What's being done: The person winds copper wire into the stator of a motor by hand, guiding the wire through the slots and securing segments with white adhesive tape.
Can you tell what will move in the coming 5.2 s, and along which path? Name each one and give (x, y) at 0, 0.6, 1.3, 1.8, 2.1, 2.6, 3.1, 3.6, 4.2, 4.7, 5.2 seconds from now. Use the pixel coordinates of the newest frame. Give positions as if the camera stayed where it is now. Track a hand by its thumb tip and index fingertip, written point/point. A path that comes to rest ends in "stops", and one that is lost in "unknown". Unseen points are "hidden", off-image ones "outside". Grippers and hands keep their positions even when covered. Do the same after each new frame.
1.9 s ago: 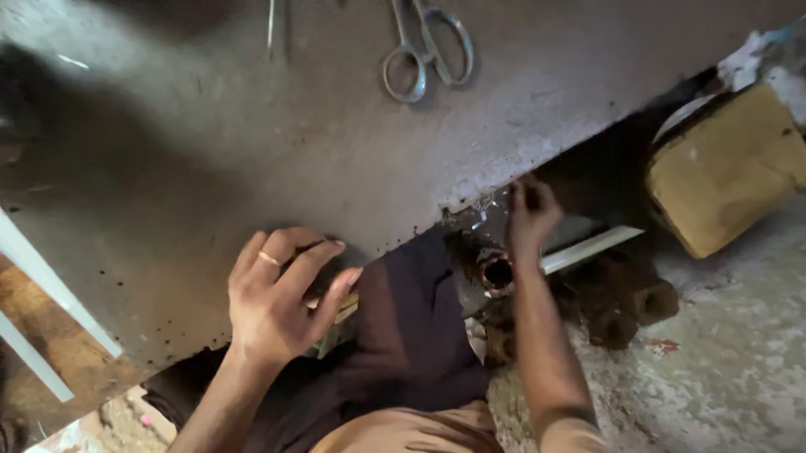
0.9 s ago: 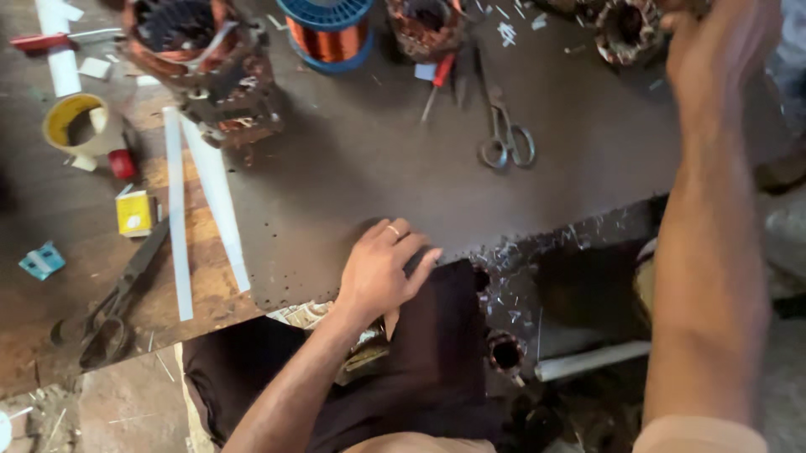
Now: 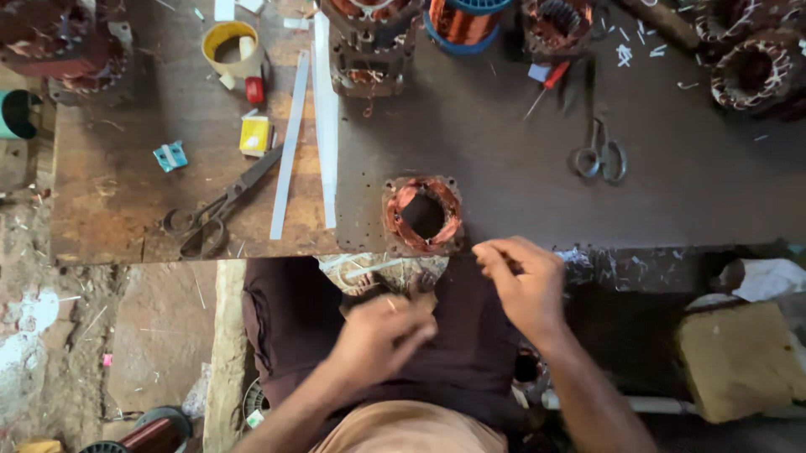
copper-wound motor stator: (423, 215) (431, 202) (433, 188) (421, 190) (411, 184) stops
left hand: (432, 334)/(430, 324) (415, 252)/(419, 225) (423, 233)/(421, 212) (424, 245)/(419, 208) (414, 238)/(406, 210) (406, 233)/(406, 206) (404, 225)/(399, 206) (408, 246)/(406, 204) (407, 238)/(403, 210) (405, 237)/(402, 211) (414, 231)/(407, 209)
right hand: (479, 250)/(479, 240) (442, 256)/(438, 225) (438, 239)/(437, 213) (464, 223)/(440, 202) (438, 240)/(426, 199) (419, 228)/(424, 204) (417, 227)/(421, 205) (460, 221)/(434, 203) (422, 231)/(427, 208) (428, 230)/(426, 208) (442, 233)/(428, 207)

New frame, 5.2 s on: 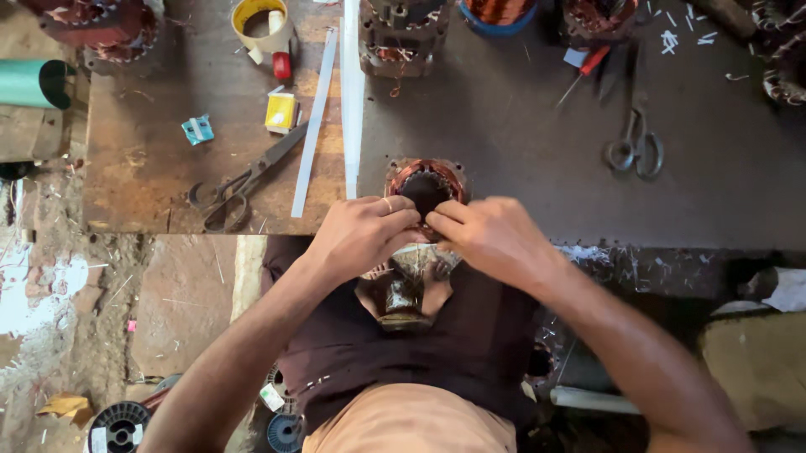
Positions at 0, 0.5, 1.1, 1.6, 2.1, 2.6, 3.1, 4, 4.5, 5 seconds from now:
copper-wound motor stator: (424, 195) (429, 198) (428, 201) (428, 197) (428, 197) (433, 194) (431, 202) (436, 192) (439, 199) (448, 208)
left hand: (421, 242)/(415, 220) (412, 254)/(416, 223) (417, 242)/(416, 224) (411, 248)/(411, 220) (411, 237)/(410, 220) (413, 242)/(414, 221) (408, 247)/(417, 219) (421, 204)/(404, 181) (435, 189)/(423, 149) (469, 143)/(469, 134)
right hand: (448, 248)/(437, 220) (442, 251)/(439, 220) (433, 246)/(434, 224) (427, 248)/(429, 221) (436, 244)/(426, 219) (437, 247)/(435, 213) (433, 255)/(436, 219) (469, 205)/(474, 193) (467, 171)/(475, 160) (514, 205)/(512, 183)

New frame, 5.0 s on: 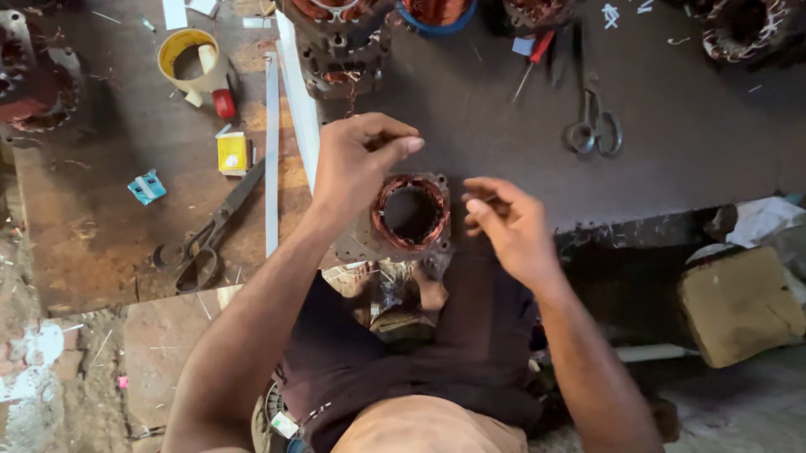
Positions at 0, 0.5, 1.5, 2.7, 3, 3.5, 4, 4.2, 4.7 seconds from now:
copper-wound motor stator: (411, 213) (404, 198) (396, 201) stops
thin copper wire strand: hidden (459, 189) (437, 182) (462, 214) (449, 224) (428, 241) (408, 257) (415, 265) (435, 288)
left hand: (418, 146)/(415, 137) (435, 241)/(440, 213) (416, 247)/(430, 224) (411, 253)/(406, 217) (418, 232)/(406, 216) (418, 244)/(427, 228) (414, 239)/(406, 213) (408, 241)/(403, 214) (421, 286)/(434, 260)
right hand: (473, 199)/(468, 177) (483, 169)/(479, 158) (443, 180)/(450, 166) (503, 186)/(498, 186) (455, 270)/(453, 272) (478, 269)/(466, 268) (438, 251)/(429, 254) (479, 239)/(469, 240) (454, 291)/(442, 290)

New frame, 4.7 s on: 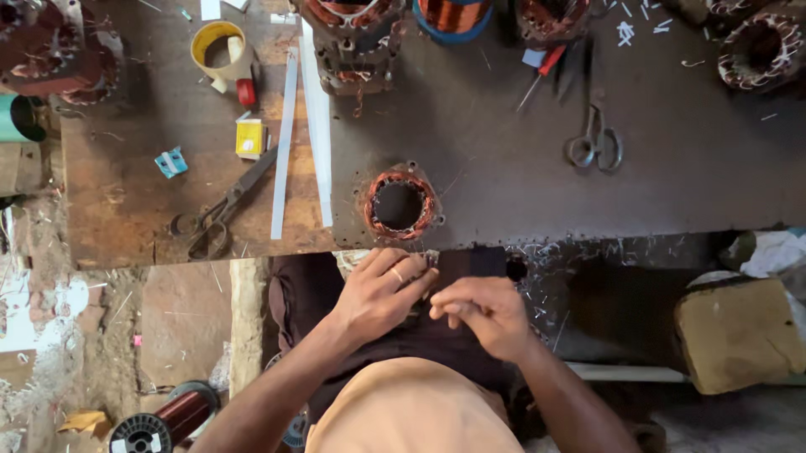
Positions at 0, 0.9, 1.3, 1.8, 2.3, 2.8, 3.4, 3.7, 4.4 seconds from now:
thin copper wire strand: (431, 294) hidden hidden hidden (471, 214) hidden hidden hidden hidden
left hand: (418, 291)/(432, 268) (443, 341)/(456, 315) (468, 384)/(471, 373) (439, 206)/(443, 183) (436, 224)/(422, 212) (400, 236)/(401, 227) (412, 259)/(419, 239) (398, 237)/(403, 221) (411, 246)/(417, 237)
right hand: (450, 299)/(437, 297) (459, 285)/(458, 283) (465, 225)/(463, 221) (473, 214)/(472, 213) (525, 196)/(519, 196) (478, 265)/(476, 267) (424, 241)/(416, 232) (442, 227)/(433, 227) (459, 254)/(444, 234)

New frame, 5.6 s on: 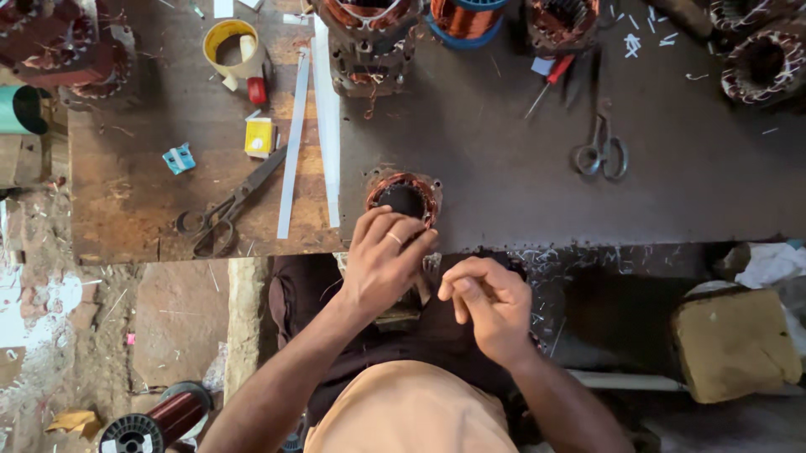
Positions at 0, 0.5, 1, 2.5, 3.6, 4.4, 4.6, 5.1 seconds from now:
thin copper wire strand: (438, 279) (437, 226) (474, 218) (428, 258) (432, 258) (425, 264) (455, 304) (445, 257)
left hand: (423, 252)/(430, 231) (432, 334)/(428, 335) (432, 250)/(444, 199) (417, 253)/(420, 248) (411, 265)/(418, 256) (439, 312)/(455, 298) (457, 337)/(472, 329) (401, 241)/(394, 226)
right hand: (460, 280)/(448, 279) (446, 223)/(441, 215) (510, 204)/(503, 203) (442, 257)/(444, 243) (445, 258)/(448, 251) (478, 300)/(475, 296) (455, 272)/(445, 262) (487, 216)/(473, 214)

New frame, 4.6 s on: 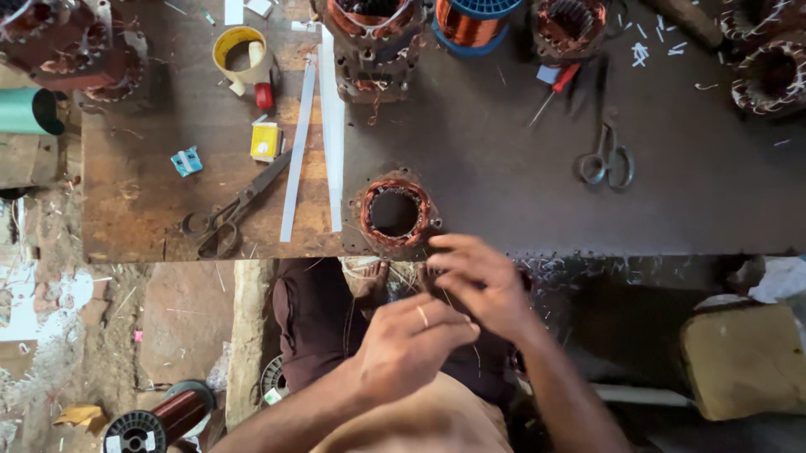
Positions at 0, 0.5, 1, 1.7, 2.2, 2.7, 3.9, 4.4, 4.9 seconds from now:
thin copper wire strand: (453, 308) (445, 261) (475, 279) (476, 271) (428, 256) (447, 231) (417, 246) (445, 265) hidden
left hand: (454, 342)/(468, 334) (398, 245)/(392, 229) (426, 203)/(438, 191) (429, 224)/(409, 206) (409, 249)/(406, 224) (412, 250)/(411, 230) (409, 251)/(409, 237) (413, 251)/(411, 228) (429, 277)/(437, 269)
right hand: (454, 276)/(444, 266) (488, 221)/(474, 218) (465, 183)/(462, 181) (527, 197)/(525, 196) (444, 243)/(439, 246) (496, 216)/(485, 227) (446, 230)/(437, 231) (475, 271)/(462, 270) (448, 250)/(437, 243)

